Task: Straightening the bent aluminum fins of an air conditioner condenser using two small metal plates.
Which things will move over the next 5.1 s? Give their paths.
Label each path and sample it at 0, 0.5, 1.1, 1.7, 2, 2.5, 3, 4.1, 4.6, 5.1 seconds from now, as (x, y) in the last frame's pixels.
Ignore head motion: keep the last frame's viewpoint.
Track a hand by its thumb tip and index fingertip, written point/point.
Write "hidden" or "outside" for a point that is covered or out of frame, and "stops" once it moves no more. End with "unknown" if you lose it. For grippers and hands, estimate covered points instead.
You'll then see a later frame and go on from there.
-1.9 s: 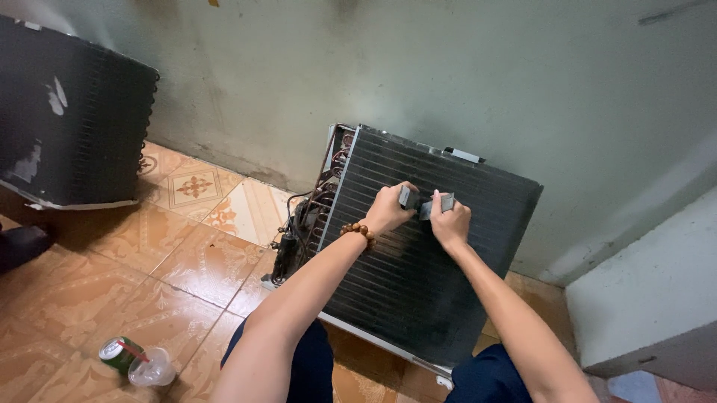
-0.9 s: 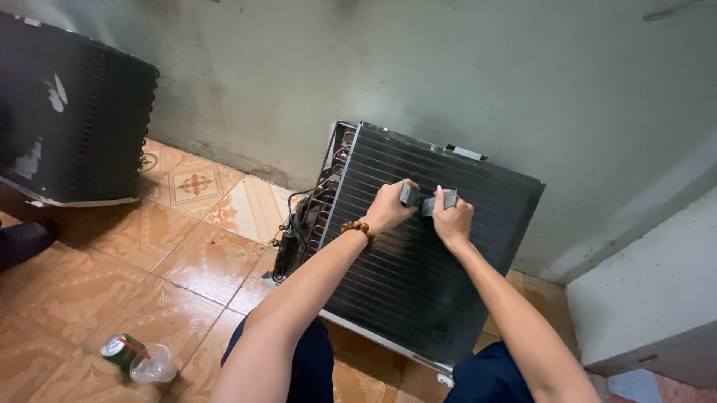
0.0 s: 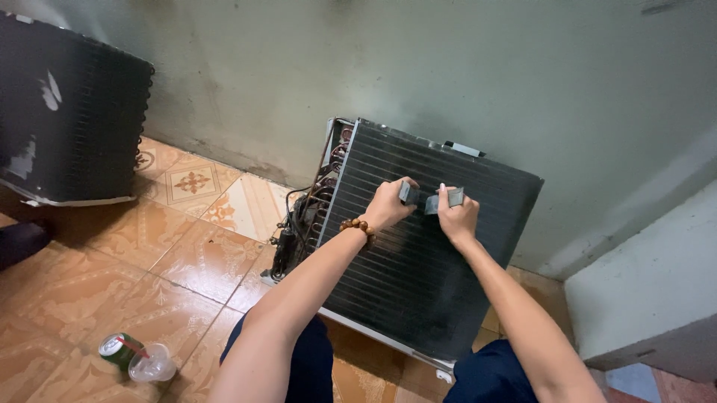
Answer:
bent metal plate with blue mark: (409, 194) (410, 193) (410, 191) (410, 191) (409, 190) (407, 190) (406, 184) (395, 135) (393, 126) (402, 134)
plain gray metal plate: (445, 200) (443, 200) (443, 199) (444, 199) (438, 201) (452, 197) (447, 196) (503, 180) (495, 159) (463, 168)
left hand: (416, 208)/(417, 185) (416, 207)/(418, 183) (416, 205)/(418, 181) (415, 205)/(417, 183) (415, 204)/(416, 182) (414, 204)/(416, 181) (414, 197)/(416, 173) (410, 143)/(409, 123) (403, 125)/(402, 114) (415, 132)/(415, 123)
right hand: (442, 187)/(437, 196) (439, 188)/(436, 196) (439, 186)/(434, 193) (439, 186)/(435, 193) (432, 190)/(429, 194) (453, 181)/(447, 191) (441, 184)/(441, 185) (498, 170)/(501, 164) (480, 155)/(494, 143) (443, 175)/(457, 149)

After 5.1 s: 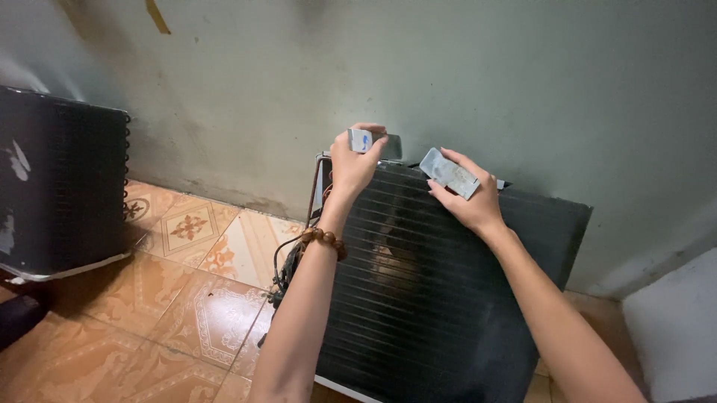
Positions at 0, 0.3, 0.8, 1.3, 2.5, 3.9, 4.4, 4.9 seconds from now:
bent metal plate with blue mark: (371, 143) (377, 147) (378, 149) (378, 147) (375, 148) (374, 152) (394, 169) (411, 193)
plain gray metal plate: (449, 174) (440, 177) (433, 181) (430, 182) (429, 183) (468, 167) (448, 195) (447, 200)
left hand: (385, 139)/(384, 129) (392, 143)/(389, 131) (393, 146)/(392, 135) (390, 145)/(391, 134) (388, 145)/(388, 135) (388, 150)/(389, 140) (406, 171)/(410, 161) (422, 211)/(421, 182)
right hand: (427, 185)/(439, 152) (421, 188)/(428, 155) (422, 191)/(424, 159) (421, 190)/(422, 159) (423, 190)/(422, 159) (456, 183)/(456, 148) (435, 208)/(439, 181) (435, 216)/(438, 186)

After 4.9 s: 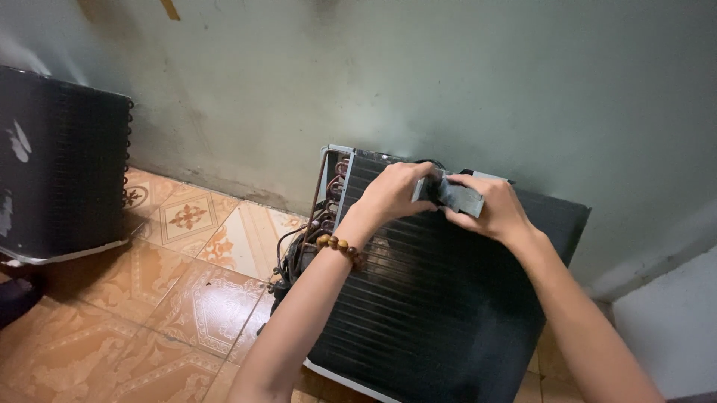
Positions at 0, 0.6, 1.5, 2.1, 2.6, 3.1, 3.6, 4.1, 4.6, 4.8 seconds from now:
left hand: (433, 207)/(434, 177) (422, 210)/(433, 173) (427, 207)/(427, 175) (431, 208)/(429, 177) (434, 198)/(435, 173) (440, 199)/(437, 175) (440, 189)/(441, 175) (438, 193)/(443, 189) (440, 193)/(443, 188) (443, 193)/(445, 182)
right hand: (447, 213)/(450, 182) (446, 214)/(444, 180) (441, 212)/(440, 179) (439, 214)/(438, 178) (439, 212)/(436, 179) (441, 207)/(433, 178) (444, 207)/(436, 176) (447, 211)/(435, 175) (445, 206)/(442, 176) (444, 206)/(442, 176)

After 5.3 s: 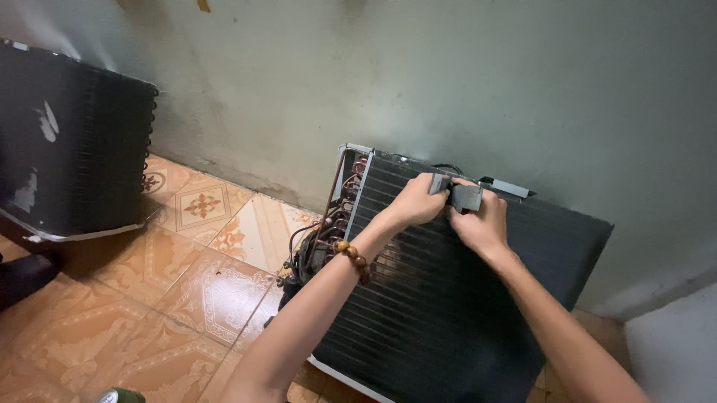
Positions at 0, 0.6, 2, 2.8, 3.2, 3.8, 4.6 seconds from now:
bent metal plate with blue mark: (439, 184) (440, 180) (444, 185) (449, 194) (456, 197) (455, 198) (474, 203)
plain gray metal plate: (465, 197) (470, 193) (499, 201) (496, 207) (495, 205) (491, 209) (609, 194)
left hand: (449, 195)/(450, 183) (454, 187)/(454, 178) (460, 191)/(468, 175) (457, 199)/(464, 183) (458, 198)/(467, 184) (461, 198)/(471, 185) (487, 210)/(501, 191)
right hand: (452, 208)/(453, 181) (454, 203)/(459, 176) (478, 191)/(479, 182) (475, 196)/(477, 185) (473, 194)/(476, 197) (474, 200)/(471, 205) (587, 170)/(562, 195)

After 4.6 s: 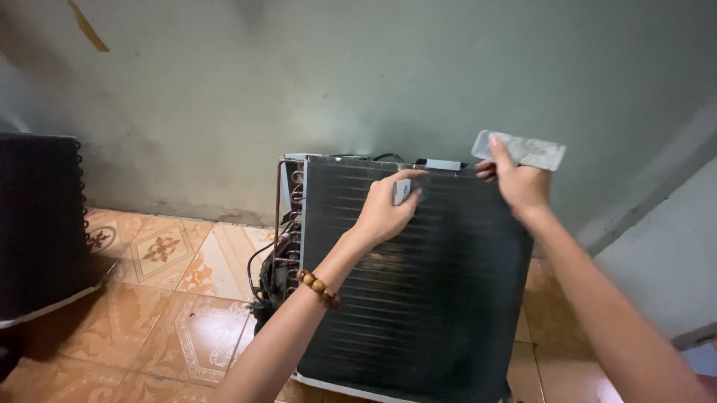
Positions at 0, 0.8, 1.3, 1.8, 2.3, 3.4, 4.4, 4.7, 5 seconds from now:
bent metal plate with blue mark: (407, 190) (452, 198) (456, 201) (459, 203) (463, 210) (460, 222) stops
plain gray metal plate: (520, 150) (522, 218) (528, 218) (526, 221) (523, 221) (516, 216) stops
left hand: (419, 194)/(427, 172) (460, 203)/(470, 187) (467, 204)/(477, 190) (471, 207)/(479, 193) (478, 224)/(482, 197) (473, 235)/(482, 201) stops
right hand: (496, 134)/(483, 161) (493, 216)/(491, 232) (507, 217)/(509, 226) (505, 220)/(511, 232) (507, 216)/(506, 228) (498, 214)/(499, 225) stops

